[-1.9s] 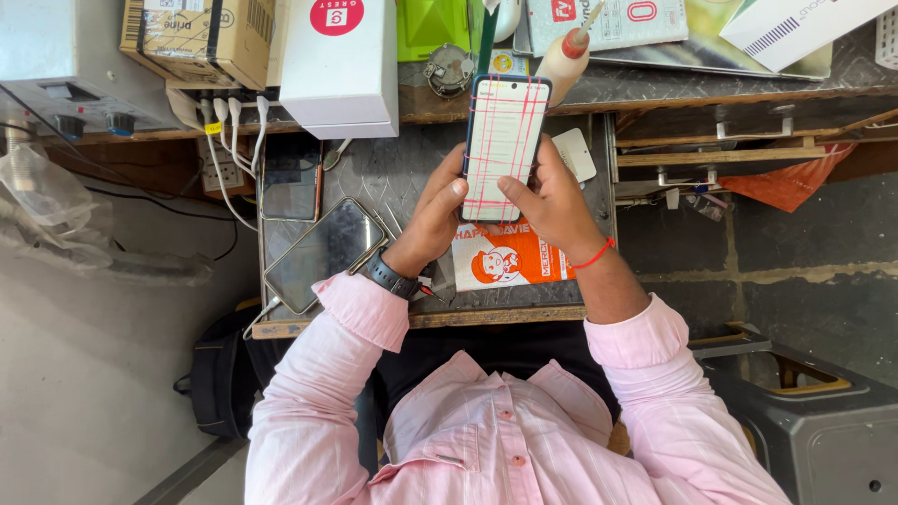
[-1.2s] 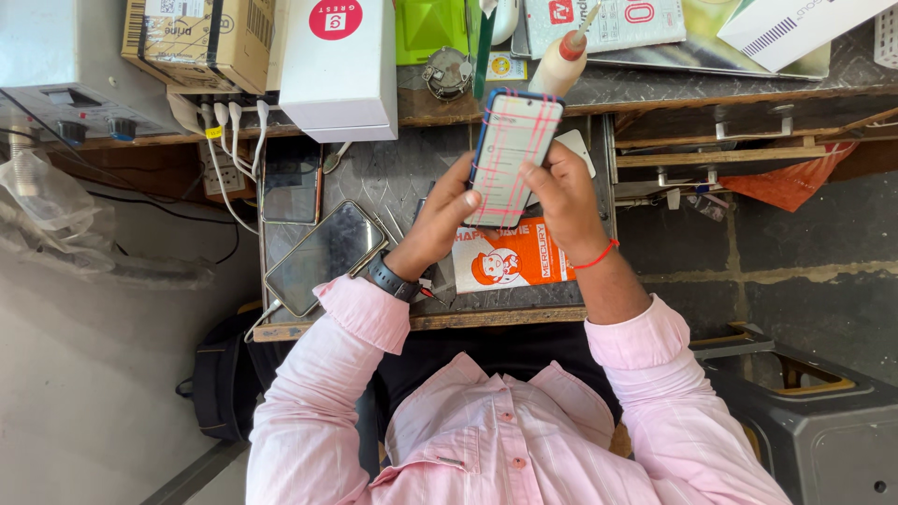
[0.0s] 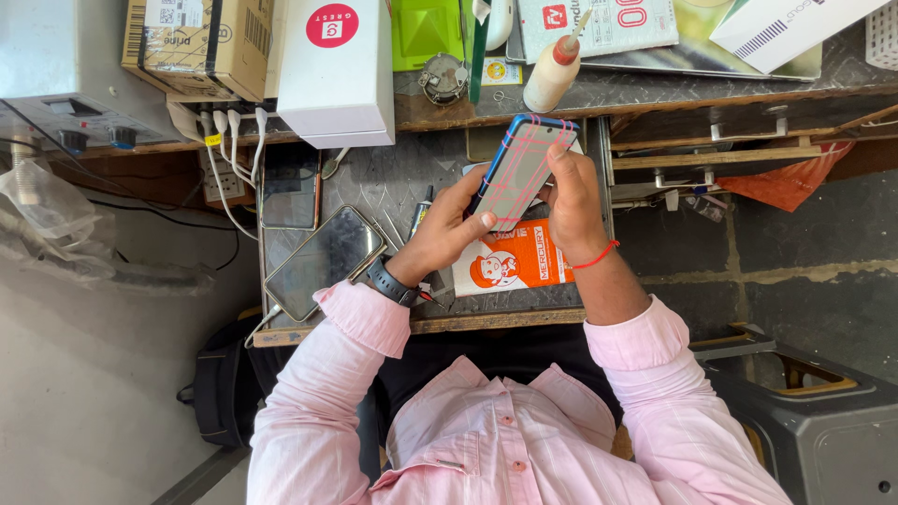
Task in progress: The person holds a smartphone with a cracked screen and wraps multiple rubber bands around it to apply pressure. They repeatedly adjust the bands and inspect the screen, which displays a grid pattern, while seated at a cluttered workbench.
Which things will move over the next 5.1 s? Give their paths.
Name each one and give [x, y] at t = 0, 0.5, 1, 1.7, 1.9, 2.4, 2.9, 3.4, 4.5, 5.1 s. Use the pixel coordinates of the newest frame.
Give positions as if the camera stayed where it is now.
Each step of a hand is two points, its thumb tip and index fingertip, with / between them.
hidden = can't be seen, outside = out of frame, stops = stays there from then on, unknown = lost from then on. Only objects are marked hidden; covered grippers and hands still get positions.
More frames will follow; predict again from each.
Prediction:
smartphone wrapped in pink rubber bands: [523, 171] [508, 161] stops
left hand: [496, 215]/[502, 169] [474, 196]/[493, 162] [471, 201]/[488, 156] [482, 203]/[487, 154] [483, 202]/[486, 156] [471, 210]/[493, 156] [473, 214]/[490, 154] [472, 212]/[490, 154] [486, 207]/[487, 153] [468, 204]/[490, 147]
right hand: [560, 147]/[524, 153] [536, 162]/[513, 142] [509, 201]/[503, 134] [502, 209]/[515, 126] [502, 211]/[512, 127] [497, 198]/[511, 128] [504, 201]/[513, 125] [511, 201]/[510, 127] [509, 206]/[506, 131] [528, 191]/[506, 128]

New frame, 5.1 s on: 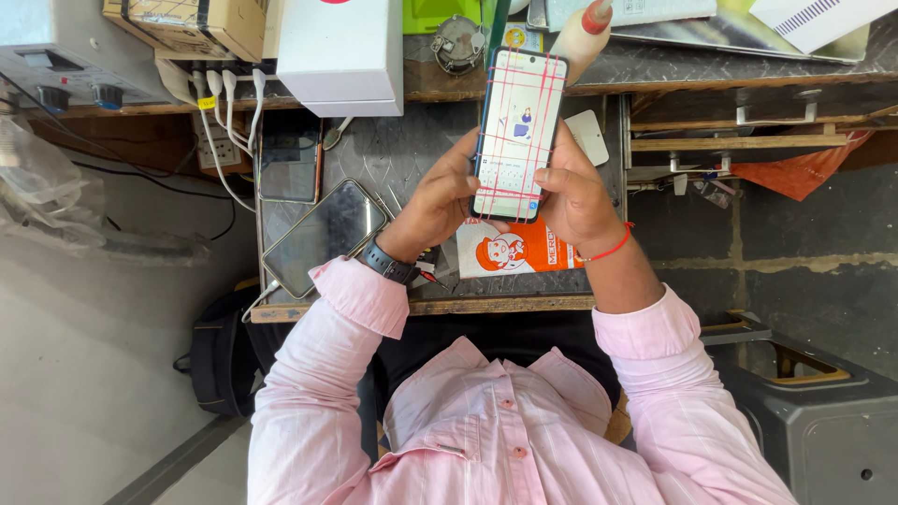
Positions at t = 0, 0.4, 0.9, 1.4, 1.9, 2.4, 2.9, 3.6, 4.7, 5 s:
smartphone wrapped in pink rubber bands: [518, 133] [512, 126] [507, 127] [511, 130] [517, 137] [520, 137] [521, 137] [533, 152] [515, 124] [517, 125]
left hand: [477, 184]/[502, 123] [474, 175]/[497, 121] [485, 165]/[496, 128] [498, 171]/[500, 133] [489, 173]/[506, 138] [485, 174]/[507, 138] [482, 173]/[507, 134] [502, 190]/[518, 145] [482, 196]/[497, 123] [490, 195]/[500, 123]
right hand: [542, 171]/[521, 103] [533, 180]/[524, 97] [541, 164]/[518, 107] [543, 160]/[519, 111] [539, 141]/[521, 129] [516, 162]/[522, 121] [531, 154]/[525, 124] [563, 132]/[536, 125] [513, 190]/[539, 92] [511, 187]/[540, 89]

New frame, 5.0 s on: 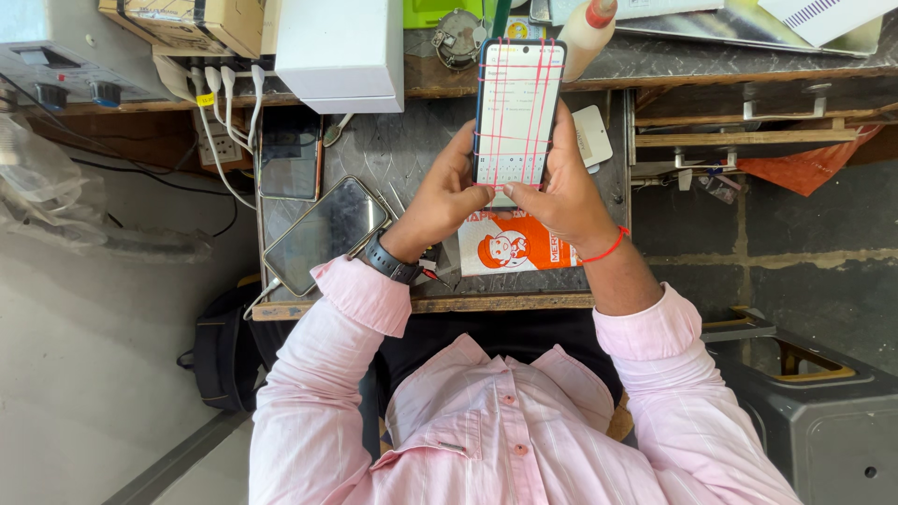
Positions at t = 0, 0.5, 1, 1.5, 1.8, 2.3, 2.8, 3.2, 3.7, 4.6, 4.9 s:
left hand: [489, 192]/[499, 119] [498, 187]/[494, 115] [501, 186]/[492, 117] [485, 180]/[490, 119] [483, 182]/[495, 117] [504, 180]/[492, 107] [507, 193]/[495, 103] [508, 206]/[493, 107] [512, 197]/[488, 101] [494, 190]/[479, 104] [483, 191]/[488, 107]
right hand: [511, 184]/[540, 84] [519, 187]/[533, 89] [526, 193]/[529, 90] [524, 184]/[527, 92] [525, 180]/[528, 94] [536, 186]/[532, 90] [539, 181]/[533, 90] [540, 183]/[532, 90] [534, 188]/[531, 88] [534, 191]/[534, 89] [542, 183]/[536, 90]

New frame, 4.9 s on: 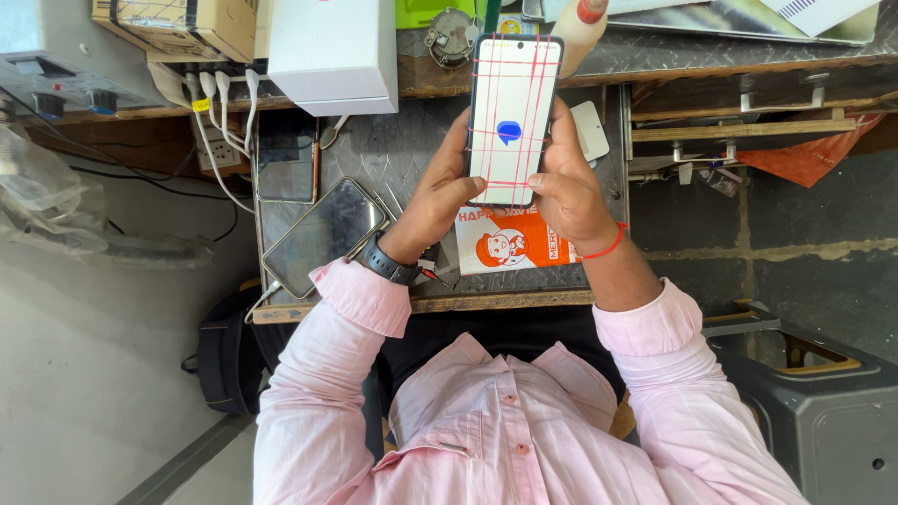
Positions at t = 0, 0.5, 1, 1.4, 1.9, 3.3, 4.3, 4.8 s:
smartphone wrapped in pink rubber bands: [512, 118] [515, 120] [512, 121] [501, 116] [498, 115] [512, 123] [469, 169] [474, 150]
left hand: [480, 189]/[483, 105] [474, 188]/[488, 105] [472, 183]/[483, 106] [466, 171]/[475, 100] [461, 181]/[478, 98] [491, 175]/[489, 114] [431, 158]/[402, 76] [431, 147]/[388, 121]
right hand: [538, 180]/[531, 86] [544, 177]/[534, 87] [544, 177]/[534, 89] [514, 190]/[522, 85] [533, 187]/[512, 87] [564, 128]/[527, 110] [582, 115]/[489, 152] [537, 144]/[453, 149]

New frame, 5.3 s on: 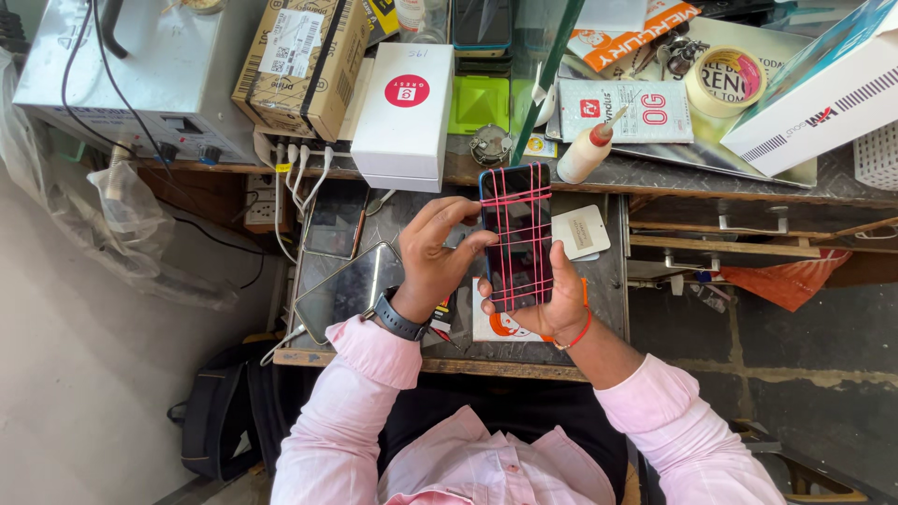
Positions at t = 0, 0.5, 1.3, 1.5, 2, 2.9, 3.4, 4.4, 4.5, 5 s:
smartphone wrapped in pink rubber bands: [516, 236] [517, 231] [513, 235] [513, 235] [505, 245] [471, 300] [472, 304] [481, 289] [485, 281] [490, 268]
left hand: [497, 234]/[477, 204] [498, 231]/[477, 217] [498, 237]/[476, 211] [498, 237]/[475, 217] [464, 213]/[460, 187] [440, 223]/[452, 260] [455, 225]/[442, 257] [454, 217]/[470, 244] [447, 215]/[469, 232] [453, 222]/[473, 234]
right hand: [567, 238]/[493, 236] [566, 235]/[495, 234] [560, 236]/[493, 237] [560, 235]/[493, 239] [555, 238]/[485, 241] [509, 276]/[465, 315] [510, 278]/[464, 309] [517, 274]/[471, 290] [523, 274]/[475, 287] [523, 279]/[480, 267]

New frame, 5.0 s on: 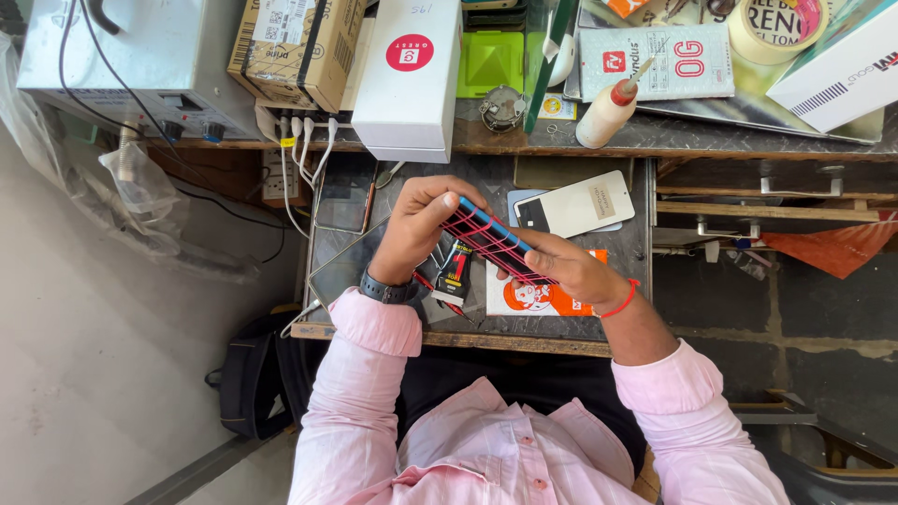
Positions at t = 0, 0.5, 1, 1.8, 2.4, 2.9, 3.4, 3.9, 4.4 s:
smartphone wrapped in pink rubber bands: [498, 241] [508, 204] [576, 223] [616, 225] [600, 228] [603, 230] [585, 207] [573, 193] [577, 198]
left hand: [456, 194]/[480, 206] [428, 155]/[456, 158] [502, 187]/[531, 186] [557, 251]/[571, 203] [541, 236]/[559, 200] [547, 247]/[561, 204] [539, 239]/[542, 195] [529, 222]/[534, 176] [531, 226]/[537, 181]
right hand: [533, 253]/[490, 240] [609, 210]/[532, 203] [688, 230]/[619, 168] [728, 248]/[629, 159] [697, 253]/[632, 158] [724, 255]/[656, 151] [699, 195]/[624, 151] [642, 195]/[591, 160] [662, 186]/[612, 156]

